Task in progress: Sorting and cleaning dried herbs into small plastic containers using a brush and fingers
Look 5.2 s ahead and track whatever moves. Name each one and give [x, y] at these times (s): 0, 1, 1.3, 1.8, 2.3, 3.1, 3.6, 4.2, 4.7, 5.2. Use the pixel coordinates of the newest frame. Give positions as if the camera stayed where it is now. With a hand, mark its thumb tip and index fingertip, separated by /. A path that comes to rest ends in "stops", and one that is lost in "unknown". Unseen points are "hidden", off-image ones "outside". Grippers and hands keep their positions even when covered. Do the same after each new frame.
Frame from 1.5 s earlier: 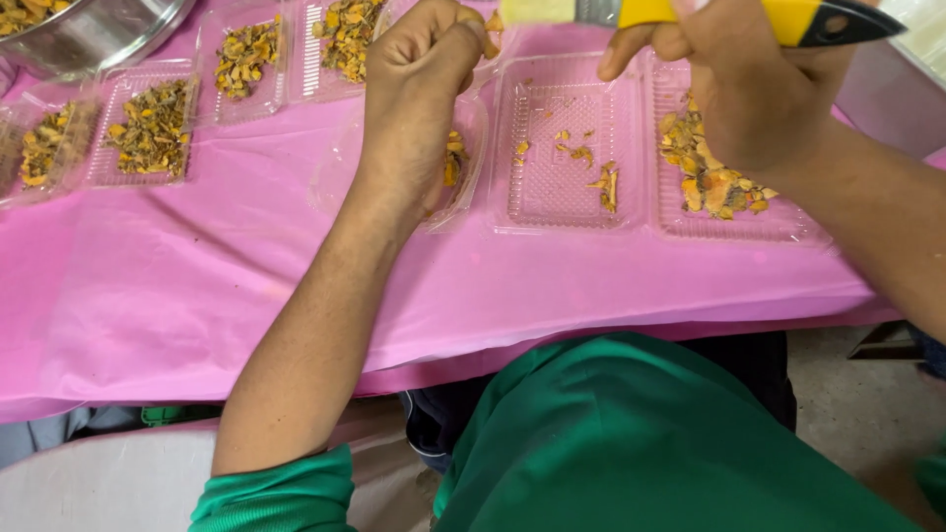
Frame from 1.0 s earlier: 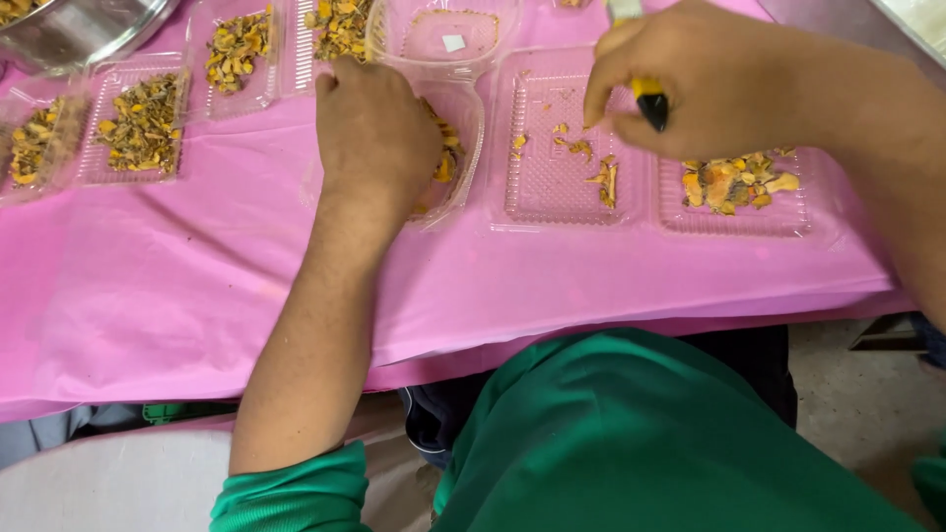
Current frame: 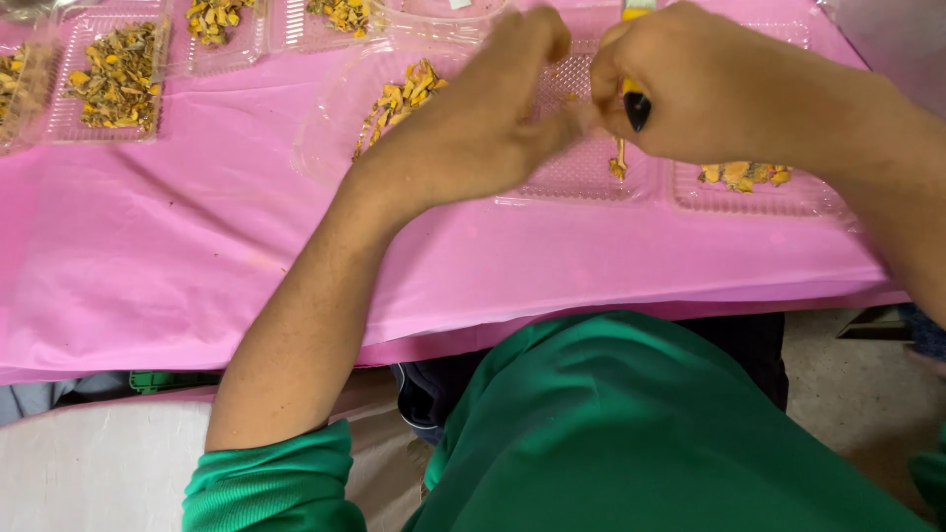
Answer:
yellow-handled brush with black tip: [636, 52] outside outside outside outside outside outside outside outside outside
broad dried orange herb slice: [605, 125] [578, 56] [580, 56] [579, 40] [585, 52] [583, 68] [586, 63] [589, 51] [589, 51] [583, 41]
left hand: [567, 110]/[549, 83] [576, 65]/[562, 88] [582, 69]/[542, 98] [589, 55]/[545, 90] [580, 46]/[556, 76] [572, 59]/[553, 79] [572, 54]/[545, 71] [585, 25]/[547, 68] [577, 37]/[545, 67] [566, 53]/[546, 64]
right hand: [642, 116]/[622, 138] [588, 42]/[607, 55] [593, 49]/[603, 57] [597, 34]/[609, 52] [593, 31]/[606, 41] [599, 48]/[608, 41] [596, 38]/[596, 43] [599, 25]/[602, 36] [595, 24]/[631, 64] [583, 26]/[602, 18]

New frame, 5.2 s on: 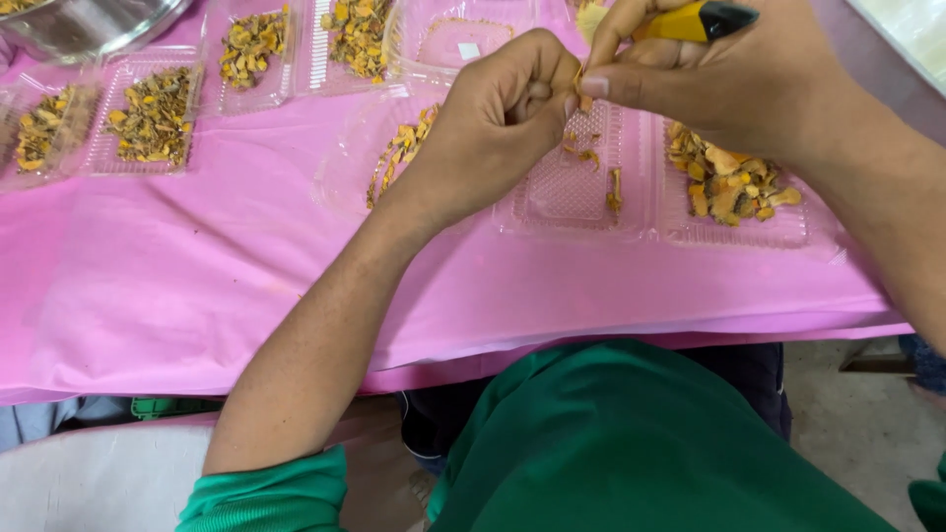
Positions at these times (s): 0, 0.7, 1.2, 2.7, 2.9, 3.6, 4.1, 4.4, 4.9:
yellow-handled brush with black tip: [676, 8] outside [670, 43] [600, 6] [594, 18] [637, 32] [642, 29] [647, 40] [654, 41]
broad dried orange herb slice: [582, 95] [530, 56] [514, 40] [553, 60] [558, 65] [578, 68] [585, 39] [584, 50] [587, 62]
left hand: [566, 102]/[549, 113] [522, 75]/[510, 73] [517, 51]/[484, 72] [543, 71]/[525, 83] [543, 78]/[539, 87] [562, 67]/[586, 91] [570, 73]/[564, 78] [568, 81]/[548, 103] [572, 91]/[554, 112]
right hand: [581, 79]/[599, 73] outside outside/[642, 27] [582, 70]/[564, 40] [576, 85]/[566, 52] [591, 53]/[587, 46] [586, 56]/[594, 42] [586, 64]/[591, 53] [588, 71]/[596, 74]

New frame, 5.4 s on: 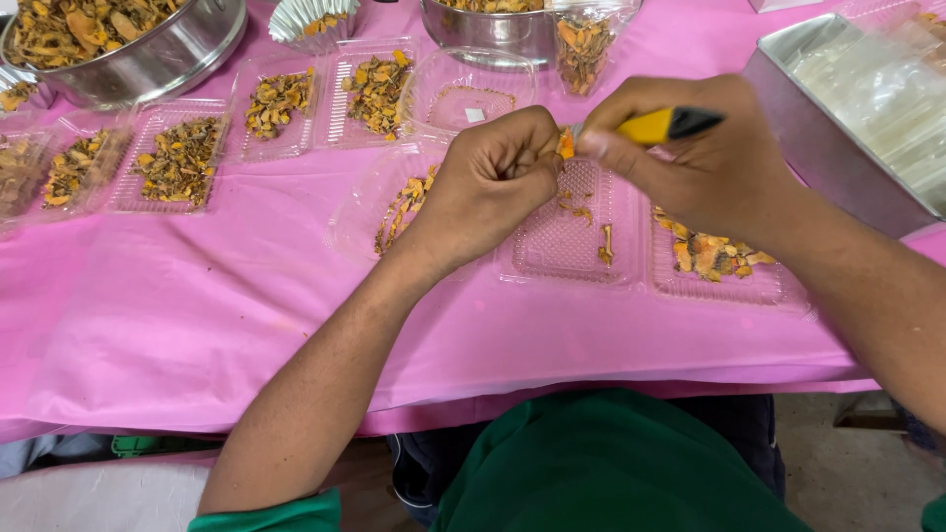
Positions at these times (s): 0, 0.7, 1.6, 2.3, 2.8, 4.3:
yellow-handled brush with black tip: [639, 129] [656, 143] [641, 119] [623, 162] [655, 94] [675, 90]
broad dried orange herb slice: [566, 145] [522, 112] hidden hidden hidden hidden
thin dried herb strip: [606, 241] [606, 241] [606, 241] [606, 244] [589, 153] [518, 99]
left hand: [547, 175]/[528, 183] [520, 127]/[501, 146] [452, 165]/[445, 176] [442, 180]/[440, 202] [576, 165]/[574, 181] [519, 113]/[504, 127]
right hand: [591, 134]/[589, 144] [663, 130]/[635, 120] [663, 140]/[605, 152] [629, 224]/[623, 241] [590, 158]/[598, 152] [707, 90]/[646, 84]

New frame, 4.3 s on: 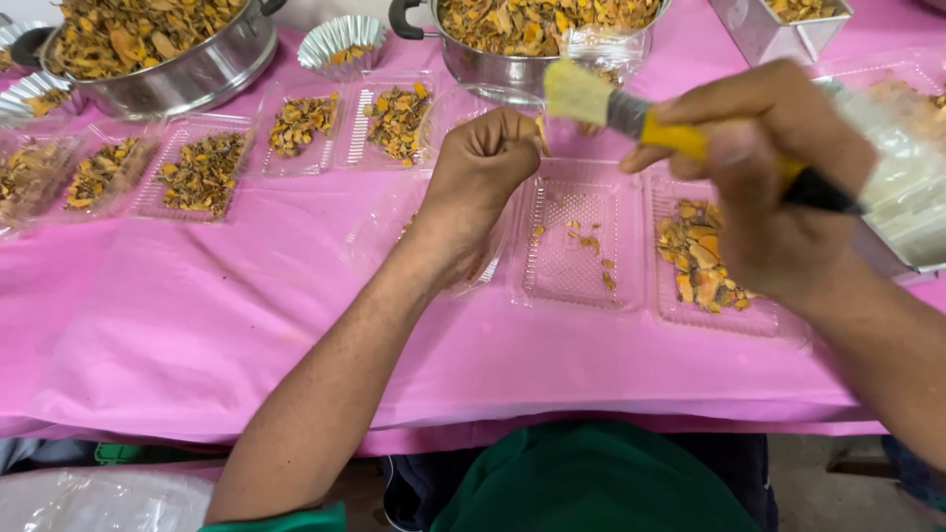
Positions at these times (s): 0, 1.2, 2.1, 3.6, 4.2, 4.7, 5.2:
yellow-handled brush with black tip: [687, 139] [635, 151] [642, 152] [626, 181] [654, 158] [653, 159] [638, 175]
thin dried herb strip: [541, 136] [594, 163] [599, 177] hidden hidden hidden hidden
curved dried herb scrap: [588, 242] [588, 242] [588, 242] [585, 243] [585, 199] [585, 191] hidden
left hand: [536, 147]/[523, 159] [583, 172]/[579, 192] [579, 191]/[569, 204] [468, 187]/[475, 168] [567, 213]/[573, 221] [583, 205]/[561, 225] [441, 191]/[444, 190]
right hand: [717, 142]/[659, 131] [602, 166]/[597, 158] [611, 162]/[605, 157] [631, 245]/[602, 255] [601, 195]/[597, 198] [593, 189]/[590, 188] [598, 198]/[580, 177]

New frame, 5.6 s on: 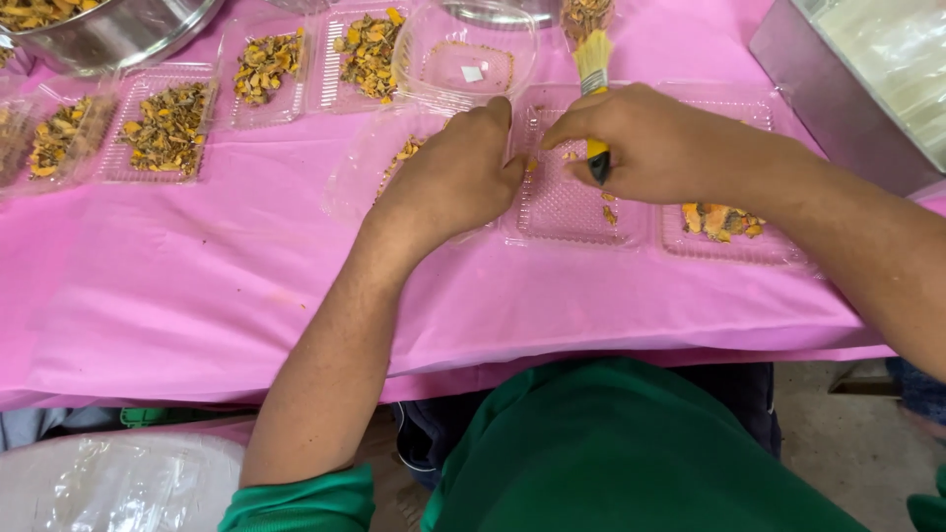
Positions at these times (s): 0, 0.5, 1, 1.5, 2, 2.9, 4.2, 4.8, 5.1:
yellow-handled brush with black tip: [596, 109] [575, 114] [639, 66] [641, 82] [724, 45] [611, 71] [636, 112] [616, 154] [617, 141]
small yellow dried herb chip: [529, 164] [541, 143] [557, 115] [561, 114] [543, 93] [564, 107] hidden hidden hidden
small brownish dried herb chip: [609, 216] [609, 216] [609, 216] [609, 216] [609, 216] [609, 216] [609, 216] [598, 205] [592, 198]
left hand: [519, 158]/[498, 154] [521, 148]/[501, 144] [550, 113]/[536, 134] [552, 120]/[552, 131] [532, 104]/[513, 115] [555, 108]/[539, 124] [475, 123]/[471, 122] [513, 169]/[523, 146] [527, 148]/[529, 139]
right hand: [592, 167]/[543, 150] [606, 179]/[559, 186] [577, 118]/[574, 121] [570, 116]/[577, 125] [800, 51]/[681, 16] [575, 122]/[578, 92] [661, 161]/[607, 164] [654, 207]/[636, 231] [613, 191]/[619, 203]

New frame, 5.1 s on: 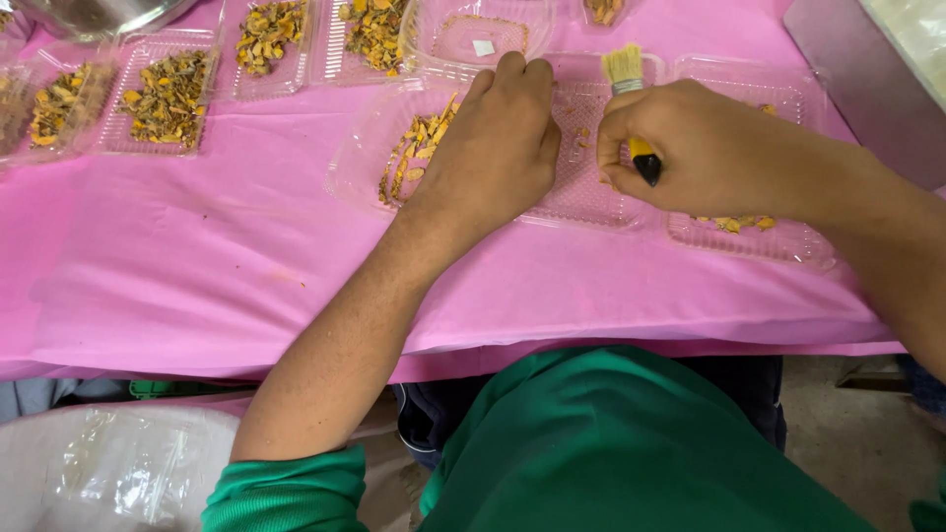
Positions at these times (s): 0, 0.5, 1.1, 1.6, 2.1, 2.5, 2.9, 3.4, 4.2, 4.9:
yellow-handled brush with black tip: [634, 118] [663, 60] [687, 39] [728, 63] [680, 96] [649, 48] [658, 57] [659, 60] [688, 100] [653, 105]
small brownish dried herb chip: [605, 179] [597, 106] [571, 79] [546, 55] [542, 58] [579, 75] [611, 81] [606, 79] [539, 45] hidden
left hand: [538, 124]/[540, 115] [580, 115]/[575, 126] [559, 87]/[534, 98] [534, 58]/[514, 81] [536, 57]/[496, 84] [556, 83]/[560, 87] [588, 95]/[585, 106] [579, 98]/[567, 108] [526, 74]/[501, 85] [480, 110]/[466, 108]
right hand: [627, 172]/[633, 185] [612, 97]/[612, 105] [691, 19]/[648, 24] [736, 36]/[675, 57] [698, 55]/[643, 77] [617, 80]/[601, 62] [610, 84]/[608, 80] [623, 63]/[626, 58] [659, 75]/[628, 106] [623, 190]/[630, 182]

